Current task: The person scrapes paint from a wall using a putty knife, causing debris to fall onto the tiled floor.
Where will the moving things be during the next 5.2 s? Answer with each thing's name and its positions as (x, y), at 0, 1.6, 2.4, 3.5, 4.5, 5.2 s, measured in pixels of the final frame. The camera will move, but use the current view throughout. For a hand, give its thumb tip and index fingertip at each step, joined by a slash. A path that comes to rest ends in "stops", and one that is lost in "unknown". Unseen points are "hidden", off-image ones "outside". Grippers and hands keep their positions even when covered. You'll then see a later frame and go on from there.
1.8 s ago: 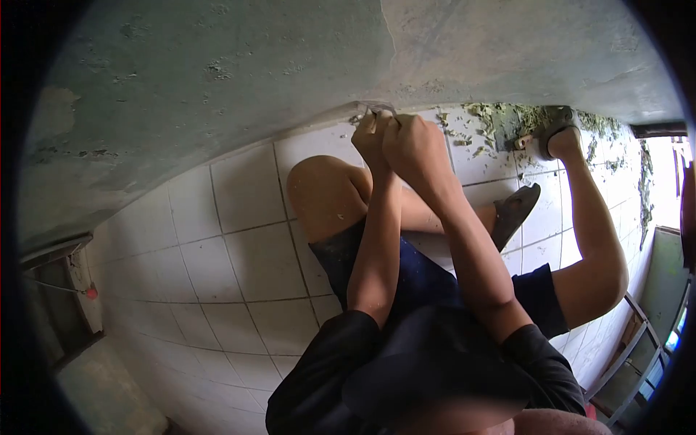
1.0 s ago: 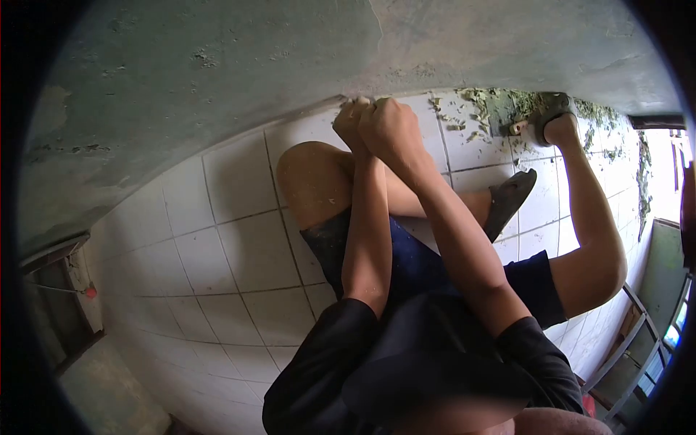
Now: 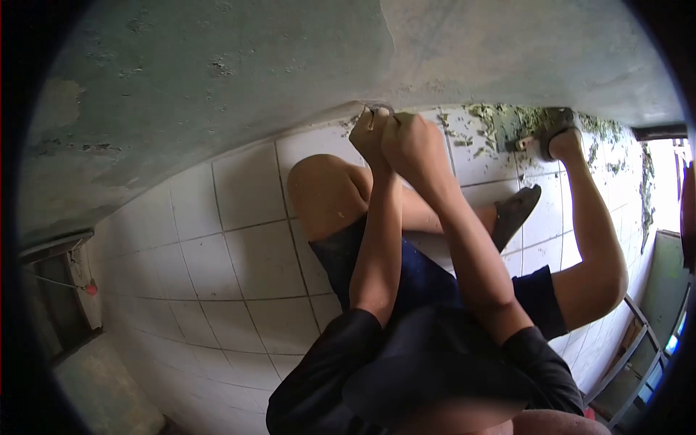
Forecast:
metal putty knife: (383, 111) (373, 115) (366, 117) (408, 117) (395, 127) (395, 116)
left hand: (378, 115)/(380, 130) (365, 115)/(365, 132) (361, 117)/(361, 135) (405, 122)/(405, 134) (384, 120)/(385, 122) (383, 103)/(387, 110)
right hand: (390, 122)/(394, 133) (373, 127)/(379, 140) (368, 132)/(372, 143) (417, 135)/(418, 145) (406, 161)/(411, 165) (384, 153)/(395, 149)

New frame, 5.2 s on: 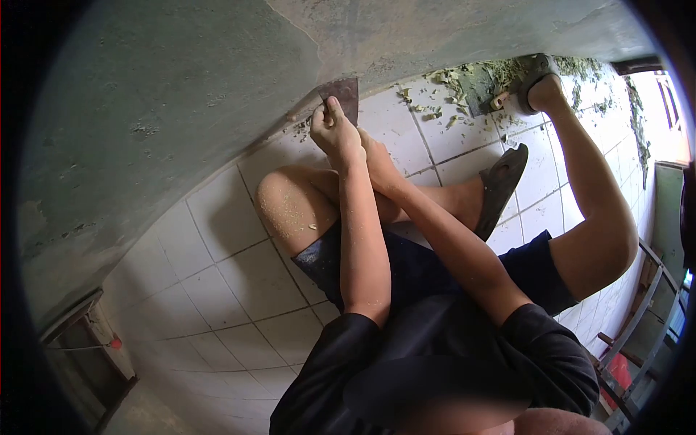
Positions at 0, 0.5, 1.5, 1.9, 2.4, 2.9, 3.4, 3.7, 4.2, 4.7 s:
metal putty knife: (347, 109) (344, 108) (344, 83) (350, 104) (348, 99) (348, 100) (351, 96) (346, 105) (348, 93) (341, 67)
left hand: (329, 98)/(337, 104) (325, 99)/(332, 102) (324, 74)/(332, 82) (328, 98)/(340, 106) (328, 91)/(336, 98) (328, 88)/(337, 97) (330, 86)/(340, 96) (324, 95)/(333, 102) (326, 81)/(335, 89) (317, 56)/(328, 67)
right hand: (344, 150)/(356, 143) (338, 153)/(351, 143) (333, 130)/(347, 113) (347, 151)/(360, 140) (342, 151)/(355, 138) (340, 147)/(353, 137) (346, 140)/(358, 136) (343, 148)/(356, 142) (349, 127)/(360, 131) (343, 103)/(358, 106)

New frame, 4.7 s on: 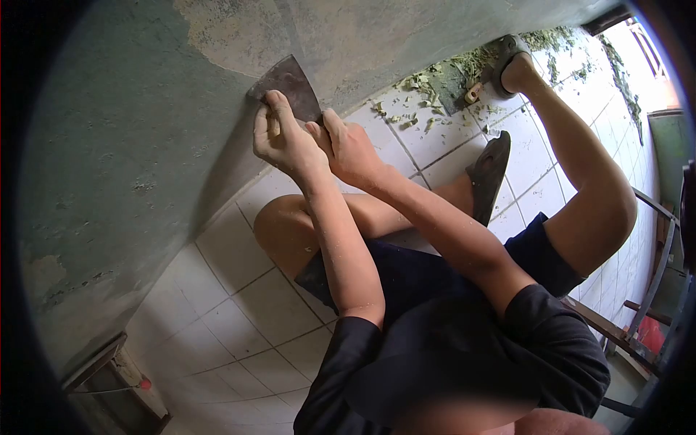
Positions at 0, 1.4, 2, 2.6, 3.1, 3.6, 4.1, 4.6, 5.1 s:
metal putty knife: (302, 100) (316, 122) (280, 137) (326, 117) (324, 110) (302, 117) (330, 117) (312, 119) (313, 115)
left hand: (277, 97)/(291, 102) (289, 116)/(304, 126) (247, 135)/(267, 129) (299, 114)/(317, 124) (301, 108)/(320, 103) (295, 112)/(301, 103) (315, 113)/(332, 113) (317, 119)/(307, 107) (300, 114)/(313, 104)
right hand: (312, 132)/(328, 132) (338, 142)/(355, 151) (310, 155)/(317, 144) (356, 130)/(358, 126) (361, 120)/(362, 113) (342, 133)/(339, 123) (364, 124)/(358, 114) (350, 128)/(341, 118) (338, 128)/(332, 124)

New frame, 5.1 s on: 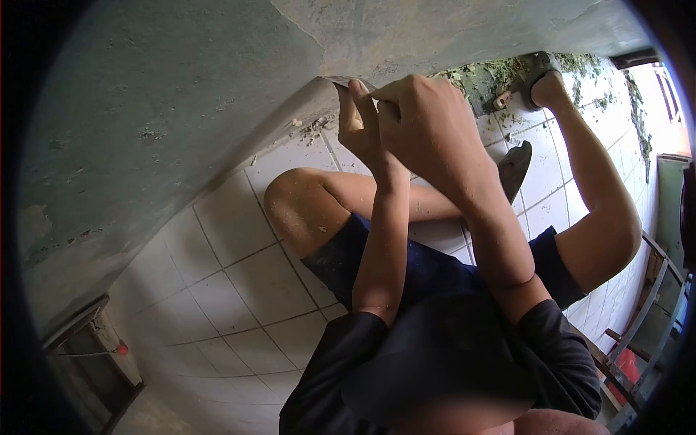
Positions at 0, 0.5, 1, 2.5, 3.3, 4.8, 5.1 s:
metal putty knife: (363, 86) (341, 89) (339, 98) (347, 95) (347, 81) (337, 87) (335, 91)
left hand: (352, 81)/(361, 75) (347, 84)/(369, 91) (346, 92)/(365, 104) (338, 101)/(353, 116) (358, 84)/(376, 94) (343, 88)/(360, 104) (342, 93)/(355, 114)
right hand: (389, 104)/(380, 99) (372, 102)/(386, 111) (363, 107)/(383, 120) (361, 114)/(367, 123) (394, 98)/(398, 104) (381, 94)/(382, 98) (376, 100)/(384, 108)

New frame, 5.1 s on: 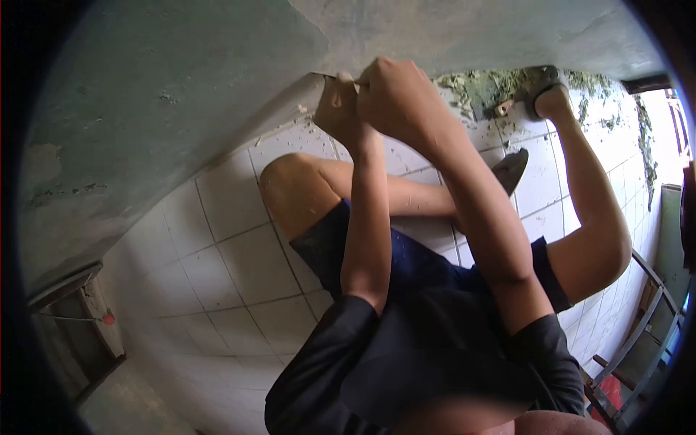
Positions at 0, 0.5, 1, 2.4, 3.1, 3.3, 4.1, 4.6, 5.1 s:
metal putty knife: (334, 77) (323, 90) (327, 89) (313, 113) (330, 104) (333, 99) (352, 105) (355, 90) (350, 92)
left hand: (341, 80)/(352, 101) (333, 90)/(343, 105) (328, 94)/(339, 110) (310, 107)/(321, 116) (322, 104)/(330, 118) (325, 98)/(331, 115) (339, 94)/(343, 114) (341, 74)/(331, 101) (331, 77)/(340, 92)
right hand: (369, 86)/(377, 95) (353, 95)/(360, 105) (345, 104)/(356, 112) (317, 117)/(331, 124) (340, 130)/(338, 124) (345, 127)/(340, 115) (363, 135)/(368, 120) (351, 122)/(355, 145) (355, 123)/(360, 138)

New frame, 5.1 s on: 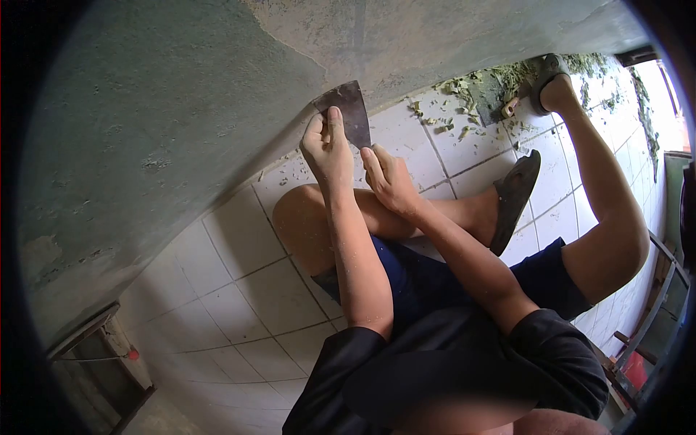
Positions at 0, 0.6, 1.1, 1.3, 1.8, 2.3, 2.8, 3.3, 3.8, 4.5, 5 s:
metal putty knife: (353, 120) (359, 109) (358, 105) (354, 111) (353, 118) (356, 115) (358, 106) (331, 119) (360, 111) stops
left hand: (332, 107)/(344, 123) (333, 99)/(346, 121) (332, 96)/(344, 94) (328, 97)/(341, 112) (331, 105)/(342, 125) (332, 99)/(344, 118) (331, 92)/(347, 112) (305, 101)/(323, 116) (347, 100)/(348, 123) (347, 98)/(344, 129) (346, 92)/(342, 127)
right hand: (363, 153)/(370, 166) (374, 142)/(389, 151) (380, 131)/(398, 138) (369, 140)/(383, 148) (362, 152)/(370, 163) (363, 147)/(371, 161) (372, 134)/(389, 147) (351, 150)/(367, 154) (365, 144)/(376, 158) (369, 148)/(367, 164) (365, 149)/(364, 158)

